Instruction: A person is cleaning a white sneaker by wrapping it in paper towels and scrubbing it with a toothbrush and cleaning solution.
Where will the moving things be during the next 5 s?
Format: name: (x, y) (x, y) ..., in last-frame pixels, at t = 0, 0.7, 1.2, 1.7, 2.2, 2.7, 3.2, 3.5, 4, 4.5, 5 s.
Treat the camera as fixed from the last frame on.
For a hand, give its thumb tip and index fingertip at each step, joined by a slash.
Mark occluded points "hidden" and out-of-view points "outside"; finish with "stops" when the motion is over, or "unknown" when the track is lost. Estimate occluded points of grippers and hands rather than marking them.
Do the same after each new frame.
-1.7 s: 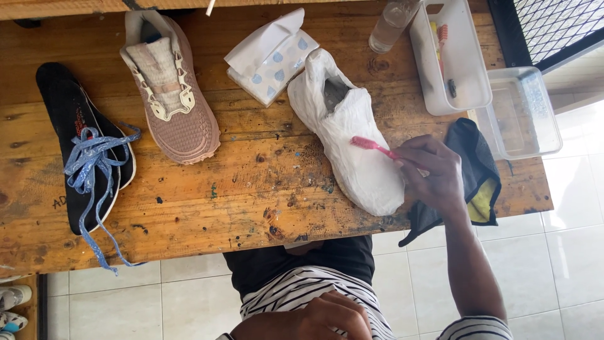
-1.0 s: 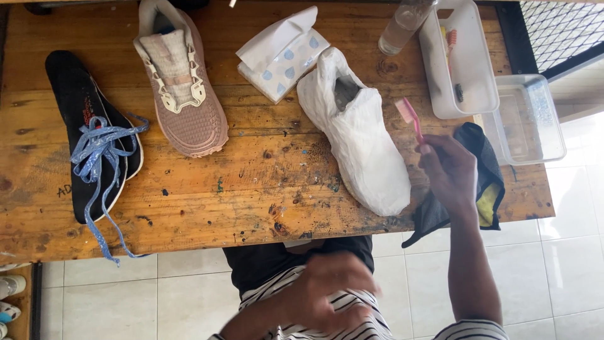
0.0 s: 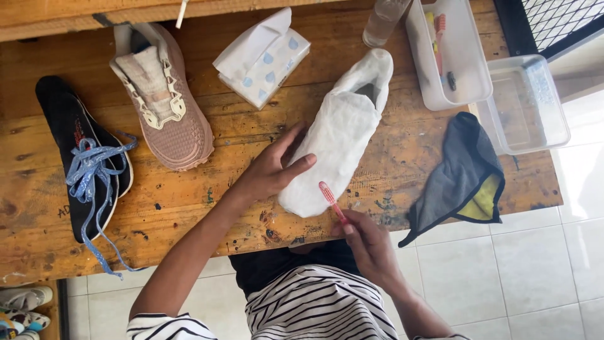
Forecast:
pink toothbrush: (337, 209) (395, 143) (392, 135) (522, 120) (432, 159) (370, 177) (391, 163) (444, 175) (363, 226) (368, 216) (363, 209)
left hand: (311, 160)/(301, 124) (325, 162)/(311, 116) (329, 162)/(315, 115) (317, 154)/(304, 116) (311, 148)/(314, 122) (307, 146)/(314, 123) (314, 153)/(312, 127) (301, 158)/(311, 139) (295, 174)/(301, 145) (304, 179)/(304, 147) (304, 178)/(304, 146)
right hand: (347, 226)/(337, 213) (392, 170)/(398, 147) (407, 161)/(398, 141) (533, 139)/(533, 124) (434, 172)/(433, 171) (384, 177)/(380, 176) (395, 170)/(396, 163) (448, 182)/(450, 177) (374, 230)/(368, 225) (385, 209)/(379, 207) (376, 195)/(363, 191)

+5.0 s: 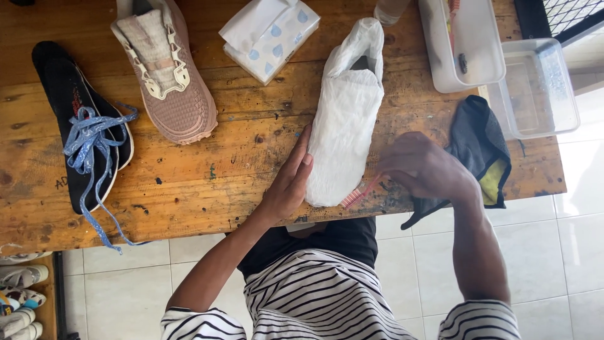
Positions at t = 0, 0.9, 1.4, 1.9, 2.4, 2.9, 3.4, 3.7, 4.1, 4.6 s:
pink toothbrush: (367, 189) (377, 199) (373, 186) (317, 125) (317, 128) (317, 131) (298, 121) (357, 85) (389, 88) (456, 129)
left hand: (310, 154)/(310, 123) (308, 149)/(314, 122) (300, 135)/(315, 118) (311, 172)/(319, 134) (326, 202)/(316, 166) (328, 205)/(318, 169) (320, 192)/(318, 166) (320, 158)/(311, 118) (328, 152)/(320, 116) (329, 148)/(320, 107)
right hand: (381, 175)/(368, 171) (386, 191)/(380, 188) (392, 184)/(384, 179) (337, 117)/(342, 123) (310, 106)/(319, 108) (312, 118)/(324, 109) (304, 100)/(317, 102) (375, 84)/(367, 78) (404, 89)/(400, 89) (465, 139)/(465, 133)

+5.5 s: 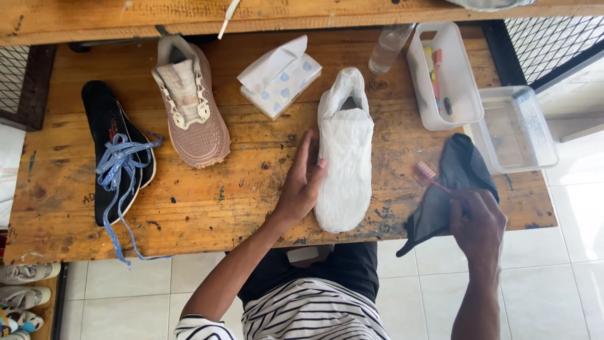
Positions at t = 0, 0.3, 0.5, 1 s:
left hand: (324, 160)/(309, 130) (311, 158)/(312, 142) (294, 149)/(292, 137) (286, 148)/(284, 132)
right hand: (459, 198)/(451, 197) (450, 200)/(447, 196) (448, 200)/(447, 197) (435, 206)/(436, 203)

